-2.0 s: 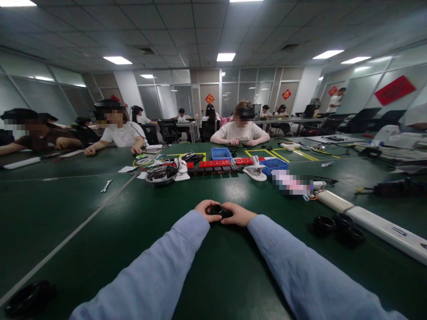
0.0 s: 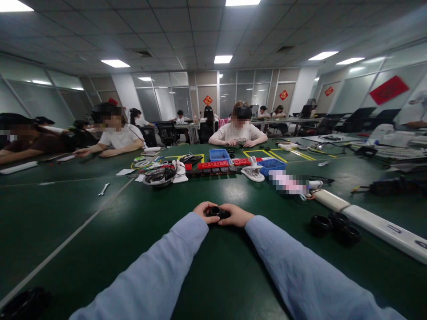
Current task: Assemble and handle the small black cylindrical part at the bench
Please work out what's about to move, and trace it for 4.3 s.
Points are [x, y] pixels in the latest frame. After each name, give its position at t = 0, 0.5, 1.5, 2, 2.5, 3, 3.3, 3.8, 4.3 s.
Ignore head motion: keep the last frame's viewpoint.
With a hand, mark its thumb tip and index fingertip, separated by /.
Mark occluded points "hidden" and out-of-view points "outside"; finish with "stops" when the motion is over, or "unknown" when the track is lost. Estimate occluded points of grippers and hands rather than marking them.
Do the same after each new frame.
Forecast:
right hand: [220, 224]/[215, 214] [220, 225]/[215, 215] [215, 215]/[221, 211] [219, 226]/[216, 215] [220, 225]/[217, 217] [218, 225]/[218, 217] [215, 220]/[218, 210] [220, 227]/[215, 217] [220, 226]/[215, 217]

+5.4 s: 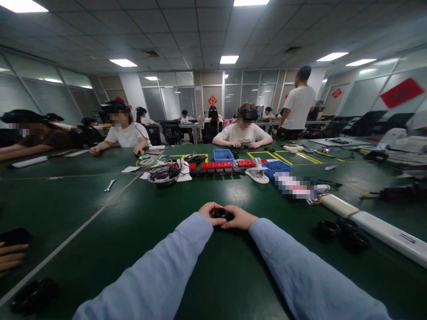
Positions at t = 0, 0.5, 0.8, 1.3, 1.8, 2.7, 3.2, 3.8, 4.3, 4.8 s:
black plastic ring nut: [228, 216] [228, 216] [228, 216] [226, 211] [227, 215] [228, 213] [225, 209] [228, 215] [229, 215] [224, 208]

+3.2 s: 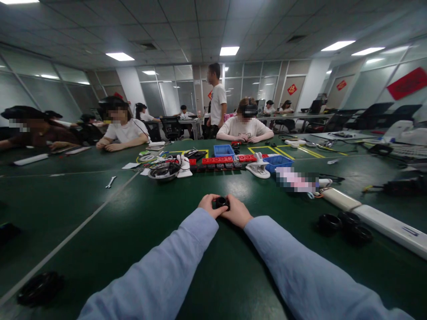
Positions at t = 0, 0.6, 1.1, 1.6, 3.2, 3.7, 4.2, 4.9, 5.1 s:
right hand: [221, 213]/[224, 202] [227, 221]/[221, 211] [227, 220]/[221, 210] [220, 211]/[225, 204] [223, 209]/[226, 203] [226, 220]/[220, 210] [226, 220]/[221, 211] [221, 214]/[223, 203] [225, 220]/[220, 207]

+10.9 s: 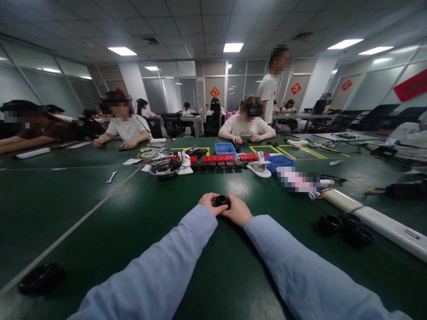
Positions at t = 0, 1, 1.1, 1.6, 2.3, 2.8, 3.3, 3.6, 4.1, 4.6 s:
black plastic ring nut: [226, 203] [229, 207] [229, 207] [226, 201] [230, 206] [229, 206] [226, 201] [226, 201] [225, 198] [241, 190]
right hand: [221, 211]/[226, 204] [225, 217]/[219, 207] [225, 217]/[220, 208] [221, 210]/[226, 204] [226, 217]/[220, 206] [226, 217]/[220, 207] [221, 207]/[227, 202] [222, 210]/[225, 198] [220, 203]/[222, 195] [236, 190]/[242, 182]

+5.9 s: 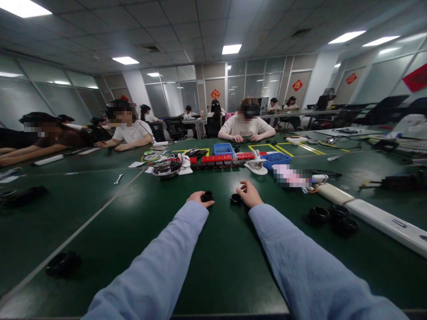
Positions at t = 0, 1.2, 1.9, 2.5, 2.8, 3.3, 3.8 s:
black cylindrical threaded body: [207, 196] hidden [87, 257] stops
black plastic ring nut: [236, 199] [236, 199] [236, 199] [236, 199] [236, 199] [229, 193] [180, 203]

